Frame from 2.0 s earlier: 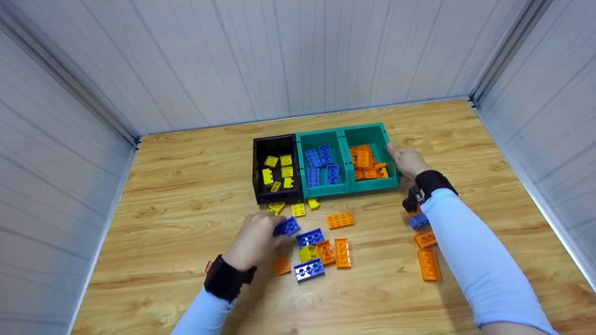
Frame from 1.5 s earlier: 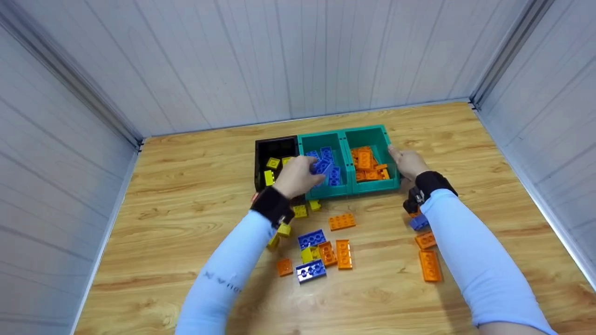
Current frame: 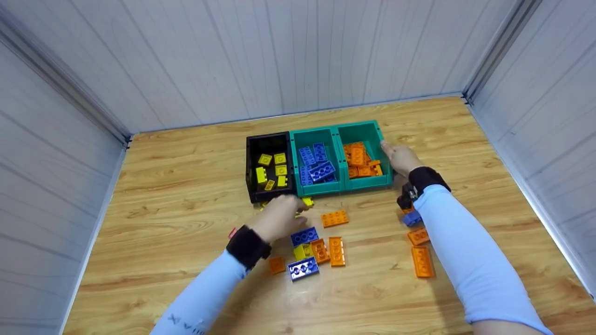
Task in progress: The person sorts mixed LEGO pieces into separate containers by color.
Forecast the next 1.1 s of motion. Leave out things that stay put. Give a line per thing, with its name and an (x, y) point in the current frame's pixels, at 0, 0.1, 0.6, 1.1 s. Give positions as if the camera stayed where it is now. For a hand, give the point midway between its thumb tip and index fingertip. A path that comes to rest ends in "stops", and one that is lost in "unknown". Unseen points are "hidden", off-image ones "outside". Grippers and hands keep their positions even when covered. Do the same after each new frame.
left hand: (306, 213) (301, 222) (300, 234) (297, 231)

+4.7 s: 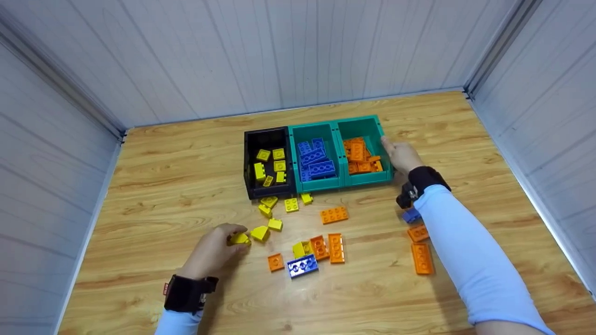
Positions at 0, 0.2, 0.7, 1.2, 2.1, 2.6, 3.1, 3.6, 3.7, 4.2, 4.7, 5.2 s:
yellow sloped brick: (240, 239) (241, 240) (245, 230) (260, 186) (269, 158) stops
small yellow brick: (265, 211) (265, 211) (265, 211) (265, 211) (265, 211) (265, 211) (266, 211) (266, 217) (266, 216) (265, 180) (277, 166) hidden
left hand: (244, 237) (244, 238) (245, 229) (259, 186) (270, 155) (268, 184) (267, 214) (267, 217) (268, 215) (265, 181) (276, 166) (271, 174)

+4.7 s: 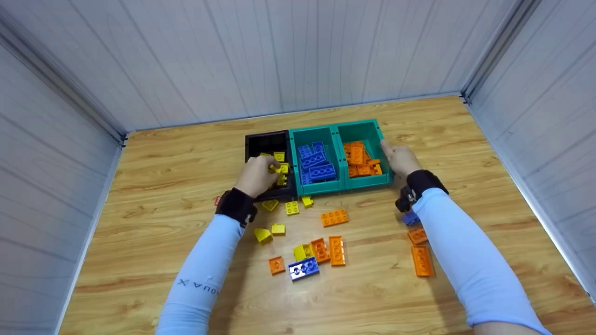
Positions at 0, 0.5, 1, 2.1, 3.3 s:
yellow sloped brick: (263, 235) (263, 235) (265, 236) (261, 246) (267, 149)
left hand: (277, 169) (272, 177) (265, 225) (262, 244) (266, 147)

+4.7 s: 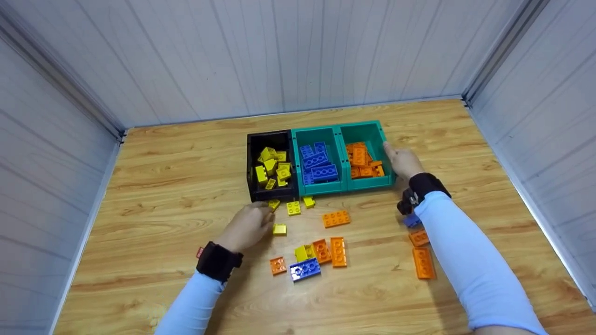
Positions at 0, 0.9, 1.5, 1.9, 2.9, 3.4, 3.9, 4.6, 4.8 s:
flat yellow brick: (273, 204) (265, 209) (261, 220) (267, 193) hidden hidden hidden hidden hidden
yellow rectangular brick: (279, 229) (279, 229) (279, 229) (279, 229) (279, 229) (278, 230) (277, 223) (278, 156) (281, 154)
left hand: (270, 219) (262, 209) (256, 218) (269, 195) (281, 207) (278, 231) (277, 221) (275, 155) (278, 150)

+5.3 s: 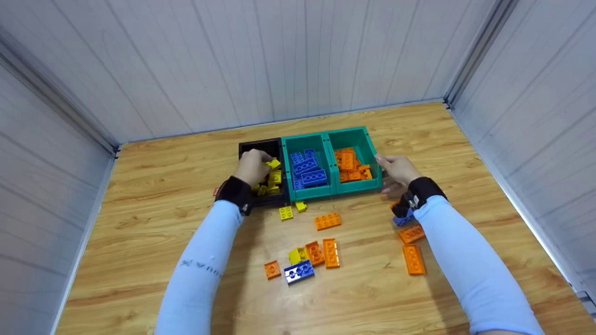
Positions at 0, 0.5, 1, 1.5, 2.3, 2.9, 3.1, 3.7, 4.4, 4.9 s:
yellow 2x2 square brick: (286, 213) (286, 213) (287, 214) (289, 218) (265, 174) hidden hidden hidden hidden hidden
tiny yellow brick: (301, 206) (301, 206) (301, 206) (301, 206) (301, 206) (301, 206) (304, 207) hidden hidden (265, 183)
left hand: (269, 161) (272, 211) (283, 217) (283, 219) (261, 178) (289, 192) (300, 203) (306, 213) (290, 219) (267, 183)

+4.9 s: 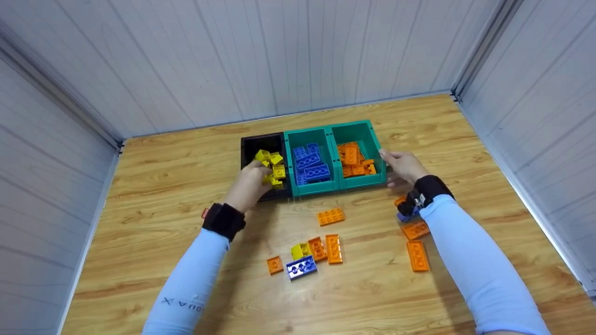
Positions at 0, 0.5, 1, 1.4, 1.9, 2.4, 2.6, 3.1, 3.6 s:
orange 2x2 square brick: (275, 265) (275, 265) (275, 265) (274, 263) (274, 261) (303, 213) (330, 186) (341, 171) (350, 158)
left hand: (269, 178) (270, 176) (266, 216) (280, 257) (277, 263) (308, 217) (333, 190) (359, 162) (347, 159)

